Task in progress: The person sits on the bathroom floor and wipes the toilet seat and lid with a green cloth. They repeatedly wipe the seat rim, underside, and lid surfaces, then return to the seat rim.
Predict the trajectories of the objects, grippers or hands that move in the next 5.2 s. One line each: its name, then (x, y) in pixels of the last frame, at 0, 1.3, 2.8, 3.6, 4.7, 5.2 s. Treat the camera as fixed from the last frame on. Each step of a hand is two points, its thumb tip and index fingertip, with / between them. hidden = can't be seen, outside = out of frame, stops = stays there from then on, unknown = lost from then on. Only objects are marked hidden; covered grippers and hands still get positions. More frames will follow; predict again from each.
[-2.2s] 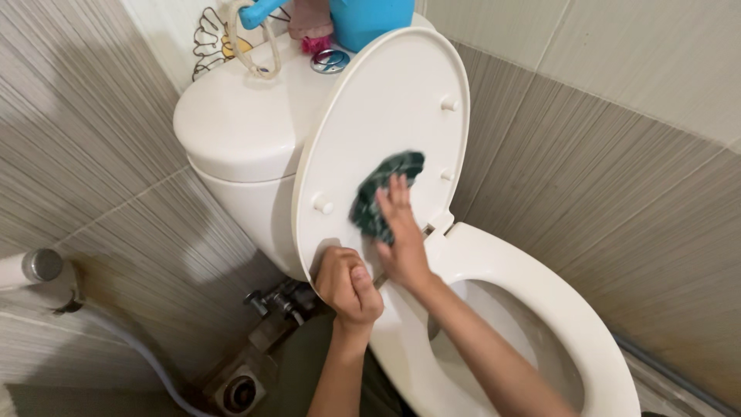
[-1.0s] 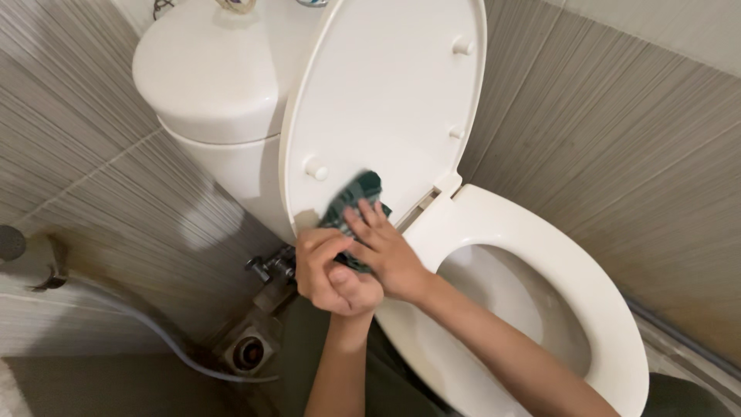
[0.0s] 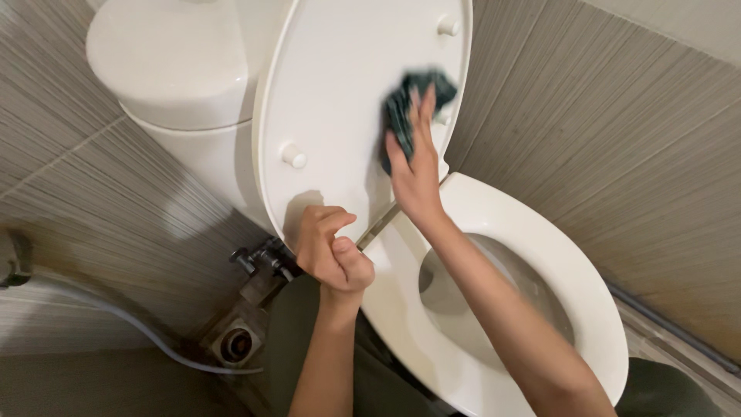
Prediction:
green plaid cloth: (415, 116) (370, 140) (403, 192) (428, 200) (502, 391) (444, 354)
left hand: (338, 233)/(345, 213) (329, 239)/(348, 224) (339, 237)/(358, 229) (377, 238)/(385, 226) (427, 221)/(421, 225) (423, 223)/(417, 224)
right hand: (390, 137)/(410, 90) (344, 186)/(361, 127) (406, 233)/(395, 189) (429, 249)/(428, 203) outside/(500, 397) outside/(434, 359)

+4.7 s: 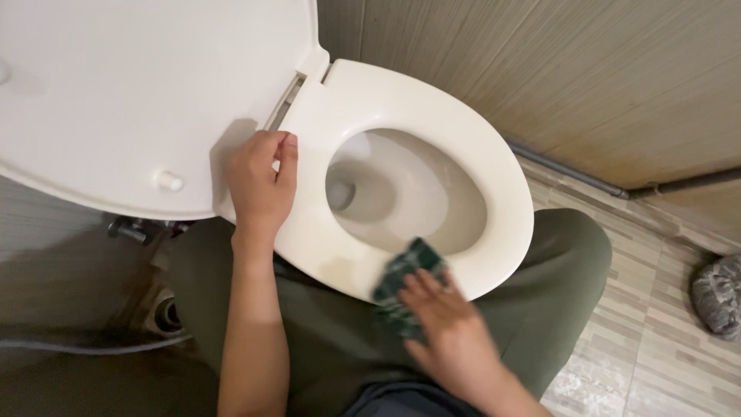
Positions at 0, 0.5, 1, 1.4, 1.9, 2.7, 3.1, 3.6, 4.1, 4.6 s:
green plaid cloth: (409, 287) (349, 271) (515, 200) (419, 94) (301, 235) (342, 257) (327, 133) (484, 180) (389, 278) (313, 119)
left hand: (293, 137)/(291, 144) (293, 141)/(288, 145) (293, 140)/(290, 144) (274, 137)/(274, 138) (249, 161)/(259, 120) (247, 141)/(260, 124) (249, 139)/(265, 126) (291, 143)/(291, 141) (285, 136)/(290, 136) (257, 147)/(274, 143)
right hand: (412, 343)/(406, 293) (358, 331)/(337, 278) (501, 246)/(500, 196) (396, 130)/(401, 79) (324, 293)/(287, 254) (363, 306)/(331, 265) (340, 188)/(317, 138) (476, 225)/(467, 181) (392, 340)/(372, 278) (314, 168)/(299, 119)

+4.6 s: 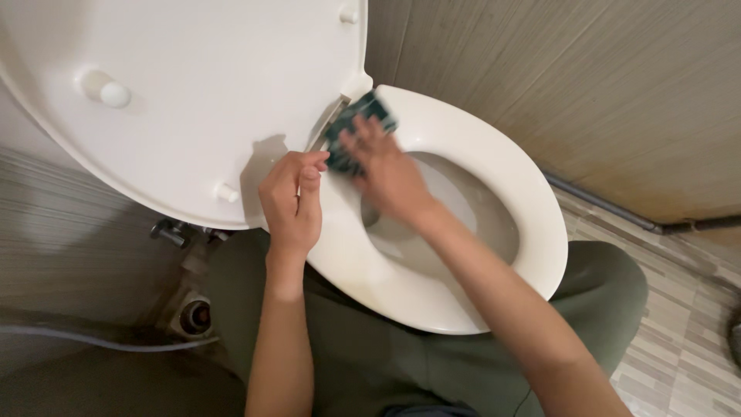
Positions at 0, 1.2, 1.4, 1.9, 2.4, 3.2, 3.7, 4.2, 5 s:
green plaid cloth: (358, 133) (329, 224) (342, 174) (474, 116) (554, 266) (448, 281) (346, 260) (327, 248) (382, 108)
left hand: (312, 162)/(324, 157) (325, 160)/(330, 146) (326, 157)/(333, 148) (345, 167)/(353, 157) (347, 164)/(355, 154) (329, 166)/(341, 152) (313, 161)/(328, 146) (305, 159)/(323, 145) (330, 165)/(333, 151)
right hand: (354, 182)/(344, 133) (339, 272)/(320, 246) (347, 229)/(329, 191) (462, 152)/(463, 105) (526, 306)/(537, 257) (462, 326)/(436, 277) (364, 326)/(332, 274) (349, 307)/(313, 260) (376, 154)/(365, 103)

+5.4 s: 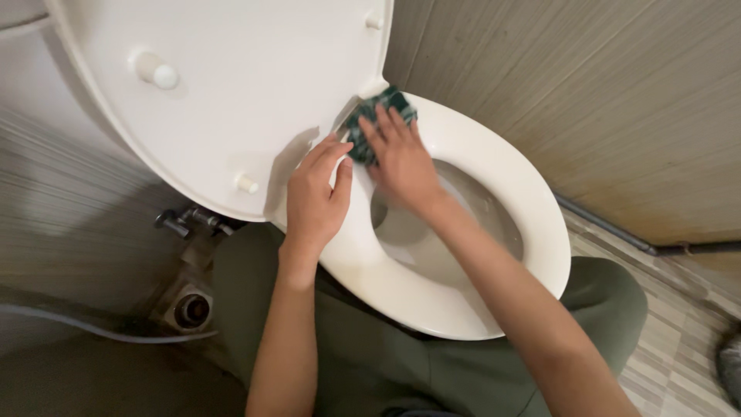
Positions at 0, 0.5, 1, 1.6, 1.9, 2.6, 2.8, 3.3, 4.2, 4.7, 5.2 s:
green plaid cloth: (377, 124) (377, 106) (313, 205) (387, 153) (408, 193) (361, 200) (382, 178) (369, 196) (360, 217) (368, 199) (351, 189)
left hand: (347, 159)/(348, 146) (334, 155)/(339, 144) (311, 196)/(321, 156) (307, 187)/(323, 157) (378, 210)/(339, 138) (342, 176)/(342, 172) (353, 172)/(366, 159) (337, 218)/(354, 200) (336, 230)/(350, 217) (334, 194)/(343, 164) (376, 228)/(349, 180)
right hand: (373, 169)/(364, 119) (373, 144)/(365, 104) (313, 256)/(295, 218) (409, 168)/(393, 138) (431, 172)/(411, 154) (543, 166)/(548, 142) (528, 169)/(532, 146) (522, 173)/(525, 148) (513, 178)/(526, 146) stops

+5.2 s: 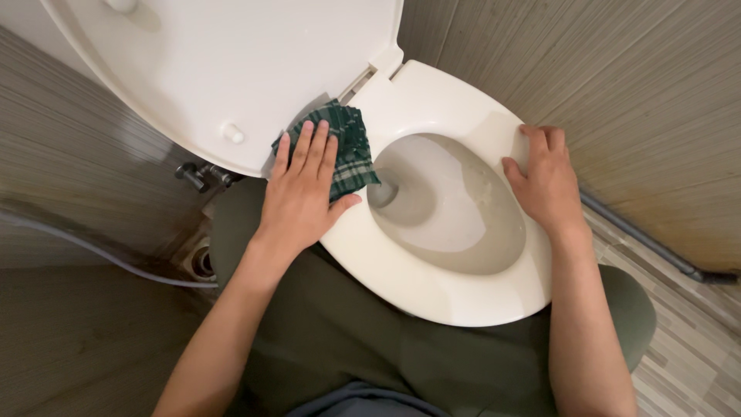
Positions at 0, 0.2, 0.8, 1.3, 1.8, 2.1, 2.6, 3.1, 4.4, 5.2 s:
green plaid cloth: (331, 149) (338, 133) (477, 90) (414, 91) (386, 117) (446, 101) (562, 231) (444, 272) (348, 146) (329, 158)
left hand: (352, 194)/(329, 140) (350, 163)/(345, 119) (501, 119)/(508, 86) (425, 127)/(435, 90) (396, 148)/(416, 122) (456, 140)/(482, 95) (571, 276)/(592, 251) (442, 305)/(460, 274) (364, 183)/(373, 150) (344, 184)/(353, 155)
right hand: (505, 162)/(525, 127) (517, 161)/(526, 129) (559, 153)/(569, 124) (581, 150)/(592, 125) (576, 148)/(586, 122) (579, 146)/(589, 118) (609, 148)/(616, 125) (517, 168)/(520, 135) (507, 160)/(517, 129) (504, 163)/(516, 130)

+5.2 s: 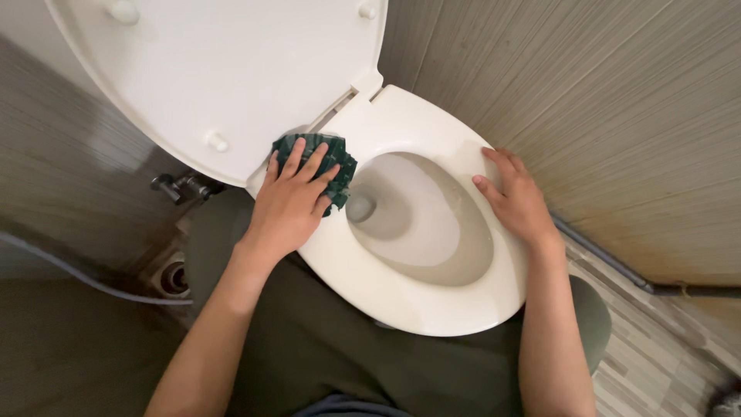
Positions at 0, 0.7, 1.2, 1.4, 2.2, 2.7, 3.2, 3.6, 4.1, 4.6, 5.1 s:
green plaid cloth: (314, 169) (382, 96) (320, 150) (295, 181) (412, 122) (520, 249) (391, 138) (339, 214) (478, 295) (506, 227) (409, 107)
left hand: (328, 194)/(337, 167) (405, 112)/(404, 83) (343, 175)/(341, 142) (321, 209)/(315, 175) (429, 153)/(443, 119) (512, 287)/(543, 265) (400, 169)/(419, 140) (358, 246)/(358, 231) (497, 321)/(498, 282) (522, 252)/(528, 215) (429, 136)/(430, 95)
right hand: (476, 178)/(486, 149) (474, 183)/(486, 150) (475, 183)/(488, 149) (476, 184)/(488, 149) (512, 167)/(518, 145) (568, 160)/(576, 141) (557, 167)/(562, 145) (554, 166)/(559, 146) (558, 166)/(564, 145) stops

